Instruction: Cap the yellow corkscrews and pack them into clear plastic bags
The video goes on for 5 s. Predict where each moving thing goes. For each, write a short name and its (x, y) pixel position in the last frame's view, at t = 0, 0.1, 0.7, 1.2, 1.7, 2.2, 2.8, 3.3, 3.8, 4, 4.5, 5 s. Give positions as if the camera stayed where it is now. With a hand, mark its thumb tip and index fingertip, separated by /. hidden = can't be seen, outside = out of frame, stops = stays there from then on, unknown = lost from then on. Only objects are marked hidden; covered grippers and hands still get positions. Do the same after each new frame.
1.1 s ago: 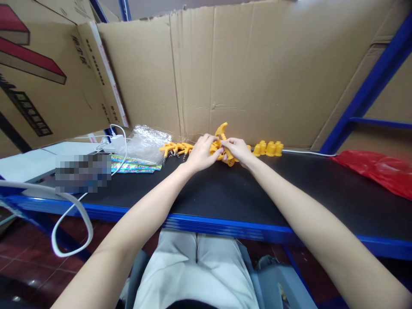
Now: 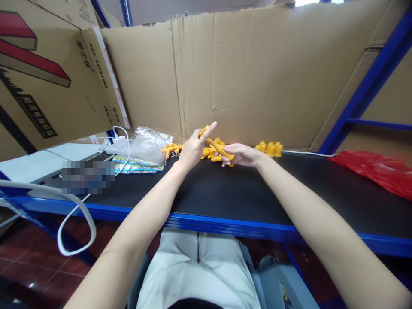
yellow T-handle corkscrew: (206, 135) (207, 135) (202, 147) (207, 145) (204, 139) (196, 141) (180, 136) (179, 139) hidden hidden hidden hidden
yellow corkscrew cap: (224, 152) (225, 152) (218, 148) (235, 134) (290, 147) (281, 155) hidden hidden hidden hidden hidden hidden
left hand: (205, 141)/(213, 125) (205, 141)/(214, 124) (202, 150)/(200, 137) (208, 149)/(207, 146) (205, 145)/(203, 145) (197, 145)/(198, 142) (184, 147)/(185, 137) (186, 150)/(183, 143) (189, 152)/(187, 148) (197, 151)/(197, 149) (198, 148)/(197, 147) (187, 127)/(191, 130)
right hand: (223, 149)/(221, 157) (223, 148)/(221, 158) (221, 150)/(219, 150) (244, 136)/(236, 127) (283, 146)/(288, 148) (278, 158)/(290, 158) (267, 157)/(270, 156) (266, 156)/(270, 157) unknown

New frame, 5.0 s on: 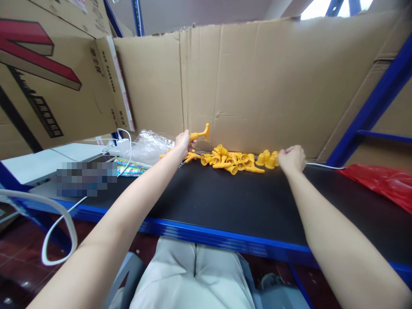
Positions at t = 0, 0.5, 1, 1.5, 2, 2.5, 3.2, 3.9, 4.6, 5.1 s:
yellow T-handle corkscrew: (203, 132) (217, 134) (210, 150) (207, 151) (209, 157) (211, 157) (213, 159) (200, 153) (186, 140) (188, 147)
yellow corkscrew cap: (192, 137) (217, 151) (222, 156) (220, 154) (222, 157) (224, 157) (229, 152) (284, 164) hidden hidden
left hand: (190, 132)/(194, 135) (222, 151)/(219, 142) (215, 158)/(217, 144) (208, 156)/(210, 148) (210, 161)/(209, 154) (210, 162)/(209, 155) (216, 162)/(213, 161) (202, 159)/(202, 158) (189, 145)/(191, 142) (193, 155)/(191, 153)

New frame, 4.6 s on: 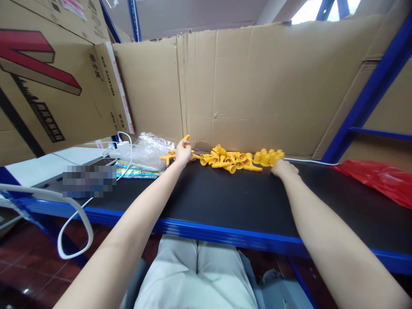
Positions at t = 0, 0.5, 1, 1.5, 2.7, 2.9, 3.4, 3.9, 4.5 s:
yellow T-handle corkscrew: hidden hidden hidden hidden (204, 145) (200, 146) (201, 145) (211, 152) (209, 156)
yellow corkscrew cap: hidden hidden hidden hidden hidden hidden (220, 148) (225, 160) (220, 159)
left hand: (188, 146)/(189, 143) (192, 156)/(191, 153) (199, 154)/(199, 153) (208, 161)/(205, 157) (232, 147)/(242, 130) (227, 149)/(240, 132) (201, 151)/(208, 145) (212, 160)/(216, 155) (208, 162)/(210, 153)

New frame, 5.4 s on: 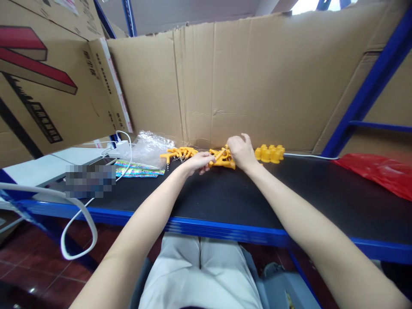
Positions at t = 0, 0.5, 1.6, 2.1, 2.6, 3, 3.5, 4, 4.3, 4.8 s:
yellow T-handle corkscrew: (212, 160) (188, 147) (188, 149) hidden hidden hidden hidden hidden hidden hidden
yellow corkscrew cap: (227, 151) (294, 157) hidden hidden hidden hidden hidden hidden hidden hidden
yellow T-handle corkscrew: hidden (210, 153) (210, 153) (210, 153) (211, 152) (211, 132) (211, 137) (210, 142) (208, 147) (213, 155)
yellow corkscrew cap: hidden (202, 155) (202, 155) (202, 155) (212, 151) (222, 146) (237, 139) (227, 152) (226, 154) (225, 149)
left hand: (215, 161)/(213, 163) (196, 149)/(195, 149) (194, 153)/(194, 153) (192, 150)/(191, 150) (208, 157)/(208, 153) (211, 138)/(212, 128) (227, 146)/(236, 137) (214, 150)/(213, 144) (212, 155)/(210, 149) (217, 156)/(211, 159)
right hand: (234, 144)/(229, 145) (286, 156)/(291, 157) (259, 155)/(263, 150) (248, 157)/(252, 155) (252, 157)/(252, 155) (246, 147)/(246, 149) (231, 140)/(236, 138) (226, 154)/(226, 156) (224, 158)/(223, 155) (231, 149)/(225, 148)

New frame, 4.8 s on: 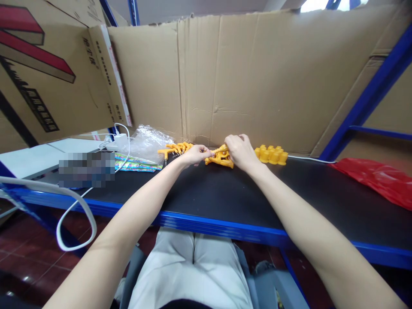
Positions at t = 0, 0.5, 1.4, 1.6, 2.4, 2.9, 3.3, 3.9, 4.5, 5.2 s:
yellow T-handle corkscrew: (212, 153) (206, 152) (203, 151) (201, 147) (193, 140) (182, 137) (186, 138) hidden hidden hidden
yellow corkscrew cap: (224, 148) (221, 152) (243, 137) (302, 131) (294, 159) (290, 155) stops
left hand: (215, 154)/(210, 157) (212, 155)/(209, 150) (205, 153)/(202, 152) (201, 152)/(199, 155) (194, 149)/(197, 143) (190, 145)/(190, 139) (187, 154)/(191, 143) (193, 152)/(194, 146) (206, 164)/(208, 161) (206, 167)/(207, 167)
right hand: (230, 147)/(225, 147) (225, 154)/(224, 152) (245, 139)/(244, 135) (293, 136)/(300, 130) (290, 166)/(300, 163) (281, 167)/(280, 163) (286, 164)/(287, 159) (287, 144)/(285, 139) (217, 163)/(213, 158) (221, 161)/(220, 158)

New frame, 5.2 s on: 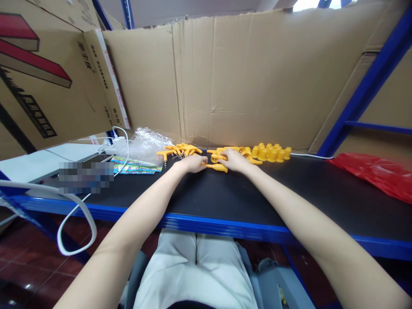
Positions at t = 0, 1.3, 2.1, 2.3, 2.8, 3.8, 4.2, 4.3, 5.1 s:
yellow T-handle corkscrew: (205, 166) (203, 155) (198, 159) (199, 161) (192, 148) (189, 139) (187, 147) hidden hidden
yellow corkscrew cap: (221, 167) (218, 154) (211, 152) (232, 139) (295, 156) (286, 151) hidden hidden hidden
left hand: (205, 167)/(206, 167) (206, 158)/(204, 155) (204, 158)/(200, 160) (204, 160)/(202, 163) (197, 147)/(197, 150) (190, 153)/(195, 144) (194, 156)/(194, 153) (195, 156)/(194, 153) (215, 161)/(218, 163)
right hand: (221, 160)/(219, 158) (223, 154)/(219, 154) (218, 148)/(214, 150) (238, 139)/(230, 137) (294, 153)/(293, 156) (289, 151)/(285, 147) (246, 141)/(239, 137) (227, 153)/(220, 153) (221, 162)/(216, 163)

